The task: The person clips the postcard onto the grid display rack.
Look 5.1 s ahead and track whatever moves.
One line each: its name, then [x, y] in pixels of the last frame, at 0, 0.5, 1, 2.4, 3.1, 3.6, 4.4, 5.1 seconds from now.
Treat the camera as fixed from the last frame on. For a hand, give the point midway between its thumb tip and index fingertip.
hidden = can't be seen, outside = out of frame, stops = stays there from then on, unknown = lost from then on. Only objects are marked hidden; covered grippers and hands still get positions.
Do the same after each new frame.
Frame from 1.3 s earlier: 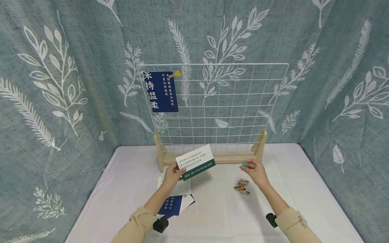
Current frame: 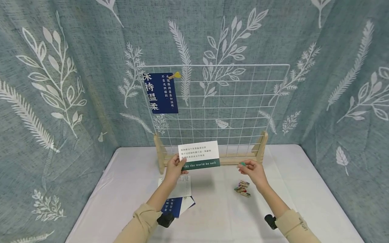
white postcard with green stripe: [199, 155] [203, 151] [204, 144] [212, 108] [209, 95] [209, 92] stops
wooden clip with teal decoration: [243, 164] [237, 163] [237, 155] [229, 127] [223, 101] [225, 84] [227, 75] [229, 76]
left hand: [179, 155] [182, 151] [182, 144] [189, 111] [187, 97] [186, 93] stops
right hand: [231, 163] [225, 163] [226, 155] [222, 128] [216, 99] [218, 82] [220, 73] [221, 74]

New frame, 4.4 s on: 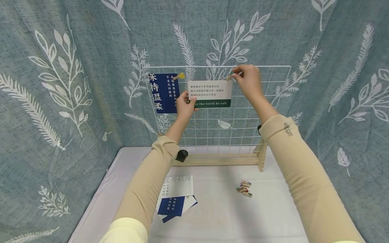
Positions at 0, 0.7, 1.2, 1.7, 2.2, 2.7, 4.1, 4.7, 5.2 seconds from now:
right hand: [223, 74] [224, 75] [222, 76] [222, 76] [221, 75] [221, 76] [226, 79] [223, 83] [222, 89]

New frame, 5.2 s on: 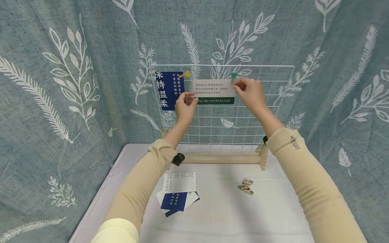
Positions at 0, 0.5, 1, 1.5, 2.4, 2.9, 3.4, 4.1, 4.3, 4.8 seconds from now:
left hand: [188, 97] [191, 105] [185, 115] [186, 124] [175, 146] [166, 158] [158, 169] [153, 174] [152, 175] [155, 178]
right hand: [226, 87] [228, 96] [230, 105] [229, 122] [237, 154] [241, 167] [241, 174] [244, 180] [245, 181] [246, 184]

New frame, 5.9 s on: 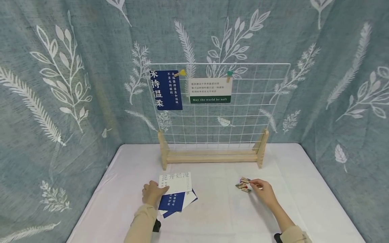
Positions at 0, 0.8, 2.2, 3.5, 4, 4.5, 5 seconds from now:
white postcard with gray characters: [175, 183] [169, 184] [169, 187] [180, 188] [188, 189] [190, 187] [189, 186]
navy postcard with white text: [172, 200] [169, 201] [166, 194] [164, 194] stops
left hand: [156, 186] [152, 182] [154, 173] [167, 175] [175, 177] stops

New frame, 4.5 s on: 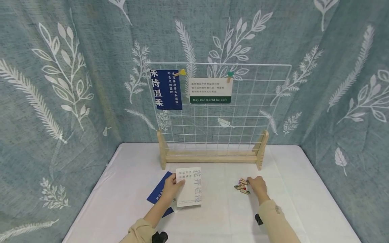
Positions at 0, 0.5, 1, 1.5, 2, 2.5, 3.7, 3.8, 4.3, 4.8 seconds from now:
white postcard with gray characters: [188, 186] [188, 185] [189, 183] [190, 181] [191, 178] [194, 173] [203, 166] [203, 167] [211, 171] [215, 166]
wooden clip with blue decoration: [246, 180] [246, 182] [253, 178] [254, 178] [253, 177] [253, 178] [259, 162] [258, 162] [260, 157] [260, 150]
left hand: [176, 175] [175, 174] [176, 172] [178, 170] [179, 168] [182, 164] [189, 157] [190, 159] [197, 165] [201, 161]
right hand: [243, 178] [242, 178] [246, 175] [245, 172] [244, 174] [246, 174] [248, 159] [248, 159] [249, 155] [251, 148]

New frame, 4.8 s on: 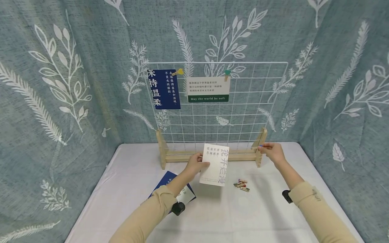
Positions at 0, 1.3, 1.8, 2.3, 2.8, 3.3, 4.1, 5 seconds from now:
white postcard with gray characters: [215, 164] [226, 136] [230, 122] [238, 108] [241, 101] [248, 96] [253, 92] [253, 94]
wooden clip with blue decoration: [258, 147] [260, 125] [263, 112] [267, 95] [272, 82] [274, 75] stops
left hand: [201, 159] [211, 133] [214, 121] [221, 108] [225, 100] [230, 95] [236, 90] [236, 93]
right hand: [250, 145] [252, 123] [255, 110] [260, 94] [265, 80] [267, 74] [270, 71] [267, 72]

